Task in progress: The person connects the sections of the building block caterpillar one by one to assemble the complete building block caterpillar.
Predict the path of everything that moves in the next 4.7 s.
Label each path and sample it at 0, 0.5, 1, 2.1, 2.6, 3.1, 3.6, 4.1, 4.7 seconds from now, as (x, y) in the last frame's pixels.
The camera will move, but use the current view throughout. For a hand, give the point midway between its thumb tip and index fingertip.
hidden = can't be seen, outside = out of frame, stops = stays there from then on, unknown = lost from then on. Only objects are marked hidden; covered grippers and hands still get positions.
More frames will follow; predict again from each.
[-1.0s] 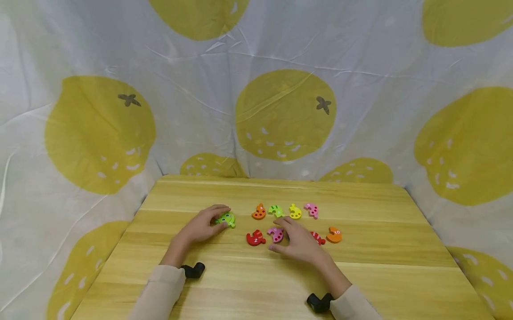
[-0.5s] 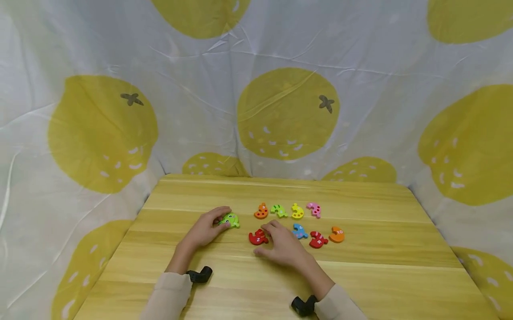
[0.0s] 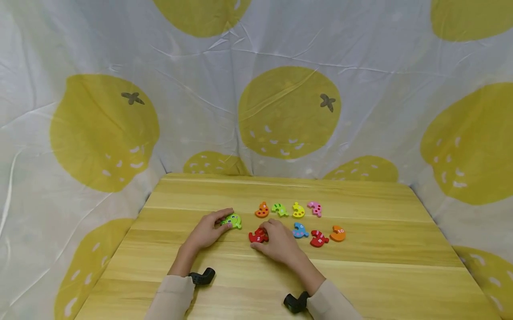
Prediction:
red caterpillar block number 2: (259, 236) (253, 231) (245, 227) (244, 228) (244, 226) (244, 227) (240, 229) stops
right hand: (250, 239) (244, 233) (235, 228) (236, 229) (234, 228) (239, 226) (254, 211) (252, 213) (251, 218)

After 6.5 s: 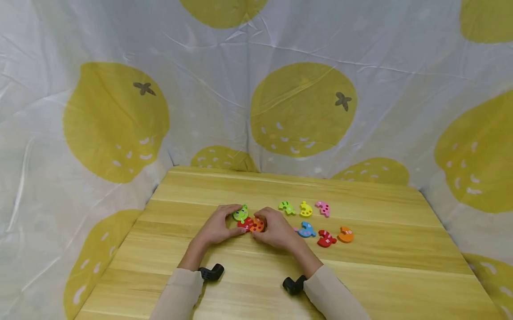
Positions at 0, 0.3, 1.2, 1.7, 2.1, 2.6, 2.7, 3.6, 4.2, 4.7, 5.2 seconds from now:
pink spotted caterpillar block: (295, 229) (295, 229) (295, 229) (288, 234) (284, 229) (270, 222) (268, 222) (260, 223) stops
right hand: (248, 226) (247, 227) (273, 222) (279, 234) (276, 230) (262, 224) (261, 223) (252, 224) (256, 220) (276, 210) (277, 216)

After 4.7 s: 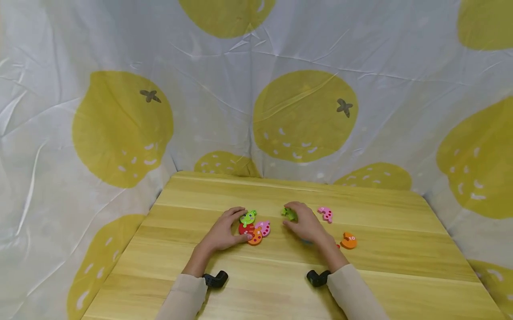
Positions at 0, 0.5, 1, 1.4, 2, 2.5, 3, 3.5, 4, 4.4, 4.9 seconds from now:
green caterpillar body block: (289, 213) (288, 220) (288, 220) (284, 219) (273, 220) stops
right hand: (278, 215) (279, 221) (279, 222) (276, 221) (265, 221) (264, 222) (265, 223) (278, 217) (297, 218) (301, 232) (301, 236)

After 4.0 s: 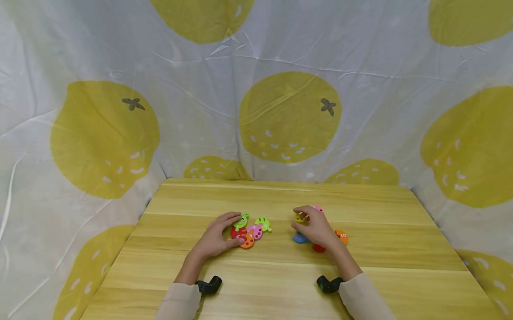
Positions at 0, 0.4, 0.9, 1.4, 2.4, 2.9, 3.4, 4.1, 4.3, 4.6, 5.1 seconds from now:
blue caterpillar block: (301, 238) (301, 234) (302, 235) (289, 233) (271, 230) stops
yellow caterpillar block: (301, 217) (301, 217) (301, 217) (301, 217) (301, 217) (301, 217) (300, 219) (298, 223) (298, 225) (298, 227) (297, 230)
right hand: (287, 219) (292, 232) (293, 236) (282, 234) (263, 232) (264, 235) (279, 220) (289, 222) (289, 225) (291, 227) (289, 231)

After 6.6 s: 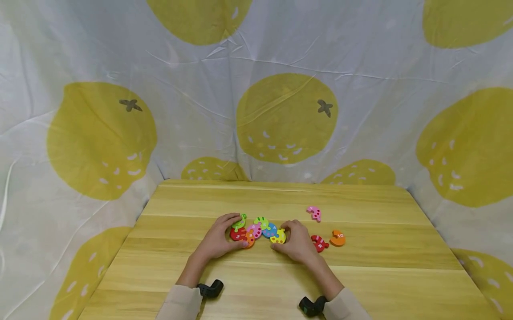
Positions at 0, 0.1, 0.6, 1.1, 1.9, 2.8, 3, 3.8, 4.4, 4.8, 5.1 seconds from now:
red caterpillar block number 8: (320, 243) (320, 243) (320, 243) (320, 243) (320, 244) (293, 227) (288, 225) (286, 229) stops
right hand: (271, 238) (271, 238) (280, 236) (300, 240) (309, 245) (285, 230) (281, 228) (280, 231) (285, 224) (303, 212) (308, 212)

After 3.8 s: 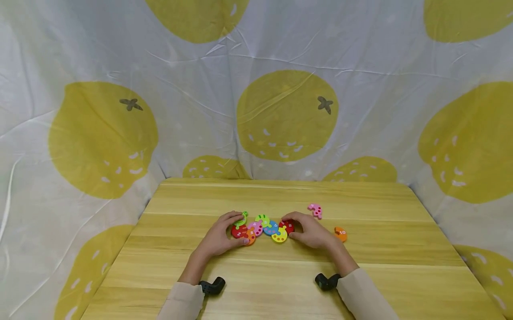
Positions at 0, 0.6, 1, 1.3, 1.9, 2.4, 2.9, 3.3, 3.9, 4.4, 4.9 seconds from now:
pink spotted caterpillar block: (316, 211) (316, 211) (316, 211) (316, 209) (315, 214) (311, 215) (300, 214) (296, 216) (293, 219) stops
right hand: (281, 228) (286, 222) (303, 210) (309, 210) (308, 216) (305, 215) (295, 216) (290, 217) (287, 220) (287, 222) (291, 221)

